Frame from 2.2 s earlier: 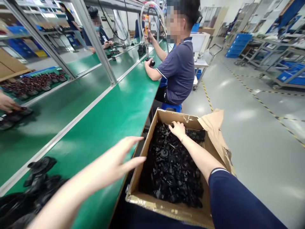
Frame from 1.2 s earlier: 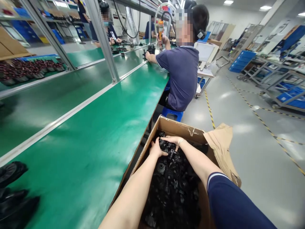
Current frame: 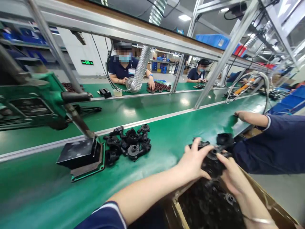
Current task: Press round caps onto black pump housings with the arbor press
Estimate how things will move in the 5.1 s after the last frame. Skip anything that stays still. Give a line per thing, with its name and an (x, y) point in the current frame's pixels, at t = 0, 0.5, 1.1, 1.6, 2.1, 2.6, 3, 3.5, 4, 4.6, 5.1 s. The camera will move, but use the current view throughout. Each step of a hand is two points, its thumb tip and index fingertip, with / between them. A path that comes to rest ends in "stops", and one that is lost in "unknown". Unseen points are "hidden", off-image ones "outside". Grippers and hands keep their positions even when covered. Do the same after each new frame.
handful of black plastic caps: (212, 159) (158, 142) (147, 144) (150, 142) stops
black pump housing: hidden hidden hidden hidden outside outside outside (61, 217) (52, 222) stops
black pump housing: hidden hidden hidden hidden outside outside (14, 213) stops
black round cap with spout: hidden hidden hidden hidden hidden (122, 165) (108, 210) (94, 192) (73, 207) (80, 206) (79, 207)
left hand: (212, 181)/(212, 147) (156, 160)/(151, 138) (153, 170)/(158, 158) (33, 198)/(28, 170) outside outside/(43, 201) outside/(79, 198) (85, 225)/(84, 192) (84, 225)/(83, 193) (82, 224)/(83, 192) (81, 226)/(80, 193)
right hand: (216, 155)/(213, 147) (155, 133)/(155, 131) (145, 132)/(147, 126) unknown

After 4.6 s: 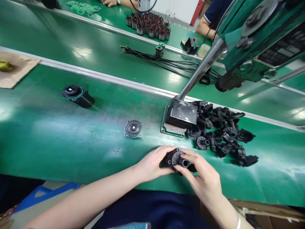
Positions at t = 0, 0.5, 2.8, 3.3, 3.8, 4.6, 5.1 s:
black pump housing: (167, 161) (168, 161) (228, 116) hidden (289, 161) outside hidden
black pump housing: (133, 128) (133, 128) (133, 128) (133, 128) (132, 129) (169, 147) (172, 152)
black round cap with spout: (180, 161) (180, 160) (265, 109) hidden outside outside hidden
black round cap with spout: hidden hidden hidden hidden hidden (222, 147) (201, 154)
left hand: (175, 172)/(178, 149) (174, 172)/(178, 149) (201, 118)/(200, 94) (211, 177)/(221, 158) (145, 141)/(143, 112) (175, 158)/(174, 133) (172, 162)/(174, 143)

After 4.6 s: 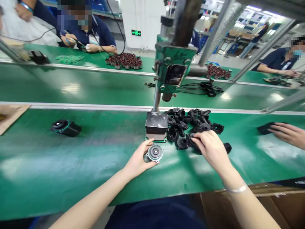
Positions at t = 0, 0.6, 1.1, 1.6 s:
black pump housing: (154, 153) (156, 157) (150, 159) (150, 159)
black round cap with spout: (194, 141) (176, 151) (155, 153) (157, 155)
left hand: (158, 162)/(153, 140) (157, 166)/(155, 148) stops
right hand: (191, 142)/(192, 139) (174, 155)/(175, 149) (155, 158)/(156, 150) (155, 159)/(156, 150)

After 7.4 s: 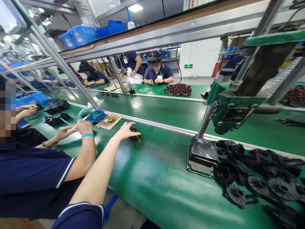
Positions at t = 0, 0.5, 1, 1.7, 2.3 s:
black pump housing: (135, 134) (166, 159) (192, 192) stops
black round cap with spout: (238, 195) (241, 193) (231, 210) (206, 195) (207, 199)
left hand: (140, 133)/(136, 122) (172, 167)/(167, 156) (193, 205)/(196, 184) (201, 211)/(201, 182) (200, 208)/(200, 180)

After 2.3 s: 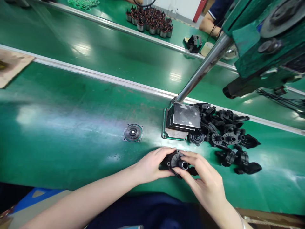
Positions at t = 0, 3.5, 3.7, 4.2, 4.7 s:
black pump housing: (167, 162) (215, 171) (244, 170) (290, 168) (292, 167)
black pump housing: (133, 133) (133, 133) (133, 133) (142, 139) (176, 153)
black round cap with spout: (180, 163) (281, 224) (295, 207) outside outside
black round cap with spout: hidden hidden hidden (203, 139) (203, 146)
left hand: (175, 175)/(178, 151) (242, 202)/(273, 194) (249, 217)/(287, 188) (147, 146)/(147, 124) (177, 164)/(177, 140)
right hand: (179, 170)/(183, 161) (243, 214)/(255, 207) unknown

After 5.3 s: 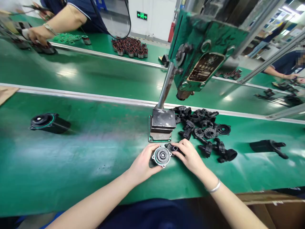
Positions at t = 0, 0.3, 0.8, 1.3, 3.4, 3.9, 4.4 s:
black pump housing: (161, 156) (160, 157) (153, 157) (153, 157) (169, 116) (169, 115) (164, 167)
black round cap with spout: (173, 149) (182, 148) (163, 155) (164, 156) (178, 110) (178, 109) (174, 158)
arbor press lever with red knob: (253, 31) hidden hidden hidden hidden hidden outside
left hand: (162, 166)/(160, 147) (163, 167)/(161, 149) (163, 166)/(159, 147) (163, 166)/(160, 147) (174, 123)/(174, 104) (174, 122)/(174, 103) (169, 168)/(172, 144)
right hand: (174, 152)/(172, 143) (180, 152)/(182, 146) (163, 160)/(164, 152) (163, 160)/(164, 152) unknown

